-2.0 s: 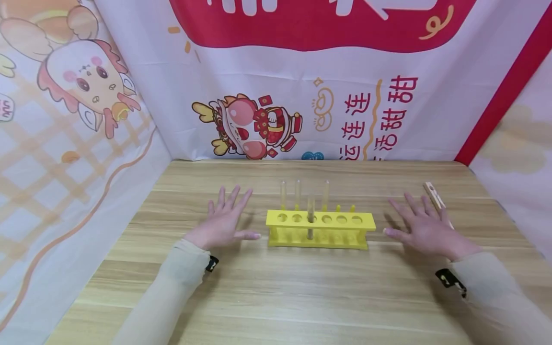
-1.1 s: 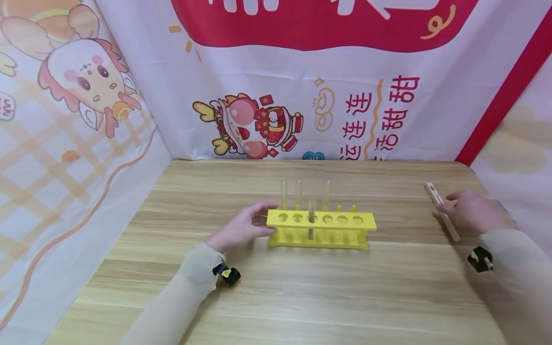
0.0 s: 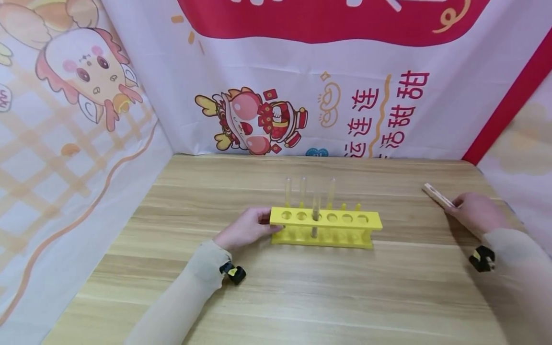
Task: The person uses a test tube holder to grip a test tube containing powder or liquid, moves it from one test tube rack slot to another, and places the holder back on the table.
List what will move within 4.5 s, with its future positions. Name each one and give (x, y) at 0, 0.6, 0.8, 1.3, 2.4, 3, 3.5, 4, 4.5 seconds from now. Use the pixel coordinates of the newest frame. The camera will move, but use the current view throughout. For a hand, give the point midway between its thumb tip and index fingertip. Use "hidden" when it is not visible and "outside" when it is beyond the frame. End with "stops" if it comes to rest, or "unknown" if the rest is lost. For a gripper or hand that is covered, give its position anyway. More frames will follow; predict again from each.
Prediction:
wooden test tube holder: (448, 204) (438, 175) (427, 173) (396, 173) (341, 190) (338, 194) (337, 201) (335, 207) (335, 211)
right hand: (444, 209) (437, 181) (426, 179) (393, 183) (345, 196) (341, 200) (339, 206) (338, 213) (337, 216)

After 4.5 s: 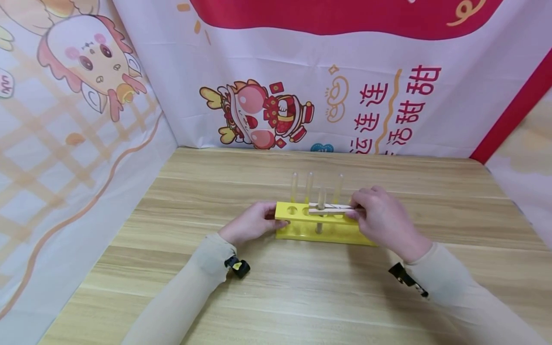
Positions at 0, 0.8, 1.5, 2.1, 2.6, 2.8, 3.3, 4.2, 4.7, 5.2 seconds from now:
wooden test tube holder: (346, 208) (347, 204) (353, 186) (350, 173) (337, 177) (335, 178) (333, 180) (337, 185) (337, 192) (336, 198)
test tube with gray contents: (320, 211) (322, 206) (326, 188) (321, 176) (308, 179) (306, 179) (305, 182) (310, 187) (311, 193) (310, 199)
right hand: (344, 213) (345, 209) (352, 194) (350, 182) (337, 185) (335, 186) (331, 188) (334, 193) (335, 200) (334, 204)

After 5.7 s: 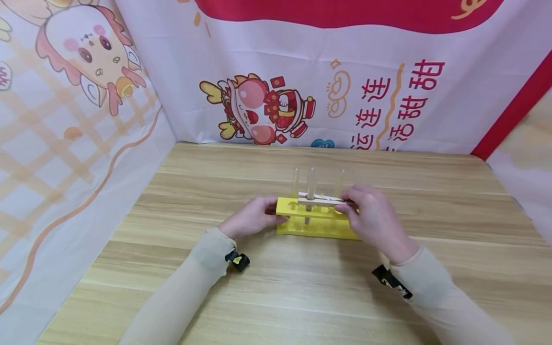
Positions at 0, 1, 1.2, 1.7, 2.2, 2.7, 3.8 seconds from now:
wooden test tube holder: (334, 201) (333, 204) (333, 204) (333, 202) (336, 191) (344, 177) (449, 165)
right hand: (333, 205) (331, 205) (330, 206) (331, 204) (335, 195) (344, 181) (443, 170)

